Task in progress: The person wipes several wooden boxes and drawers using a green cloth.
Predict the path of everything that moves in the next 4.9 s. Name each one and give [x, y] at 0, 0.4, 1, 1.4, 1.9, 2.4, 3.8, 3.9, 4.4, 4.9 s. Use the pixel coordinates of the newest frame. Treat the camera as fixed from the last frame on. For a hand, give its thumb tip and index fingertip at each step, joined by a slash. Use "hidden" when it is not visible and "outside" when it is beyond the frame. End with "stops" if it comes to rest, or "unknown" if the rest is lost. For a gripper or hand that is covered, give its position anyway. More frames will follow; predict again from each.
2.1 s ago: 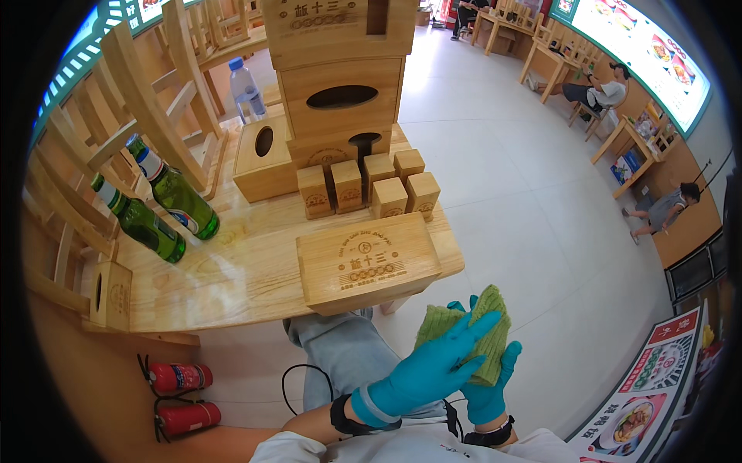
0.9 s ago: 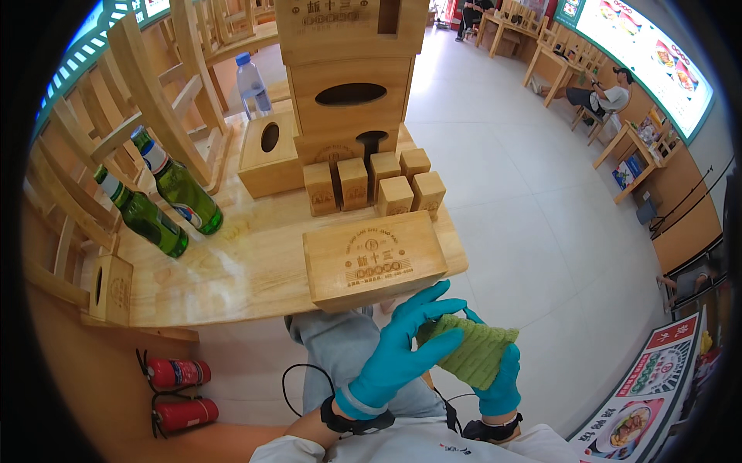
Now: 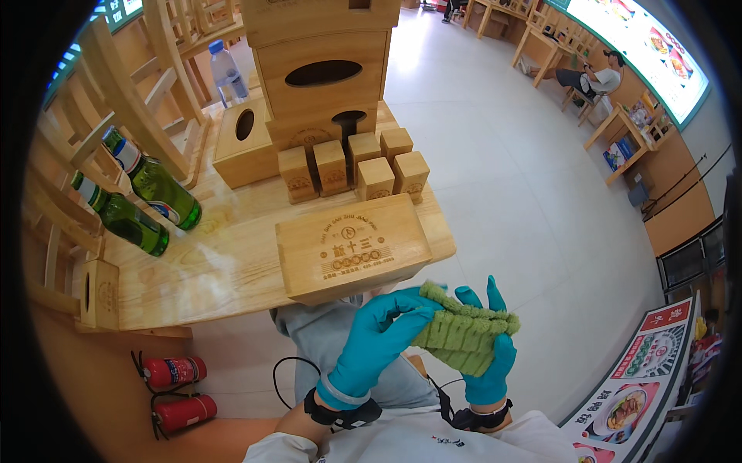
green cloth: [464, 330] [444, 295] [384, 233] [375, 234] [324, 245] [489, 242] [408, 241] [427, 255] [411, 329] [431, 328]
wooden tissue box with oval slot: [352, 248] [352, 248] [352, 248] [340, 249] [356, 254] [362, 245] [353, 236] [351, 238] [357, 248] [397, 265]
left hand: [423, 317]/[429, 308] [454, 351]/[466, 335] [327, 306]/[229, 220] [344, 299]/[272, 216] [339, 296]/[280, 229] [362, 294]/[281, 209] [369, 289]/[281, 202] [368, 289]/[281, 203] [355, 301]/[274, 218] [375, 328]/[301, 250]
right hand: [502, 334]/[482, 282] [528, 317]/[485, 294] [375, 289]/[395, 182] [324, 301]/[328, 210] [292, 297]/[268, 242] [492, 246]/[492, 218] [383, 291]/[372, 269] [419, 289]/[413, 269] [413, 298]/[423, 268] [443, 287]/[446, 275]

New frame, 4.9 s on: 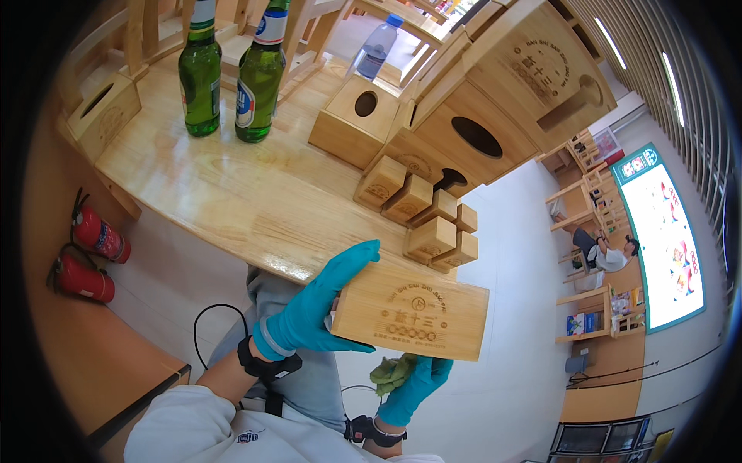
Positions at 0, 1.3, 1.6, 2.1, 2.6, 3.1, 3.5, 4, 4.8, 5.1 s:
green cloth: [394, 373] [573, 326] [382, 269] [462, 294] [376, 267] [394, 290] [455, 305] [395, 336] [454, 339] [415, 348]
wooden tissue box with oval slot: [410, 310] [430, 275] [420, 262] [418, 272] [421, 270] [419, 282] [419, 280] [409, 279] [413, 287] [409, 285]
left hand: [371, 350]/[369, 253] [409, 328]/[391, 201] [398, 320]/[412, 241] [408, 327]/[393, 200] [389, 322]/[397, 227] [392, 281]/[377, 222] [395, 329]/[390, 202] [396, 320]/[390, 199] [398, 332]/[387, 206] [398, 330]/[386, 206]
right hand: [426, 347]/[432, 339] [585, 352]/[601, 275] [362, 322]/[356, 221] [443, 352]/[449, 263] [347, 320]/[343, 208] [381, 336]/[377, 250] [429, 344]/[462, 271] [373, 331]/[399, 317] [424, 341]/[437, 328] [396, 334]/[405, 327]

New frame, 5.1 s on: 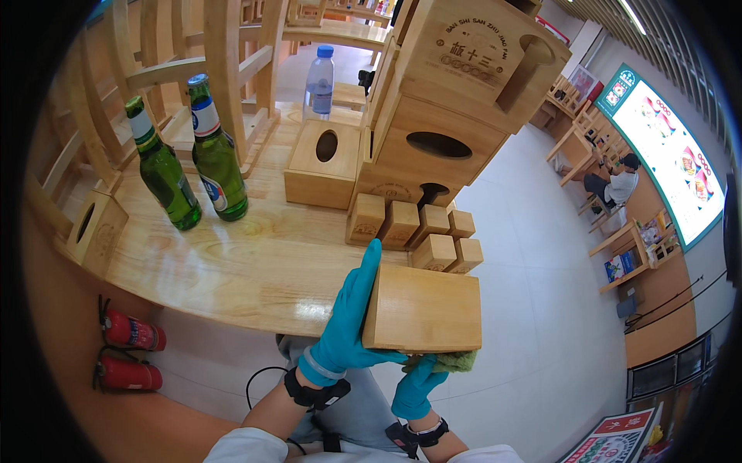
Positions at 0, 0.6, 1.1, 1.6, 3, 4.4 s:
green cloth: [450, 361] [446, 348] [413, 329] stops
wooden tissue box with oval slot: [422, 309] [351, 334] [295, 292] [306, 301] [280, 285] [272, 293]
left hand: [418, 358]/[371, 248] [350, 371]/[295, 306] [339, 330]/[366, 321] [352, 341]/[384, 335] [303, 343]/[286, 324] [305, 351]/[254, 329]
right hand: [427, 353]/[435, 343] [429, 365]/[457, 327] [414, 336]/[431, 307] stops

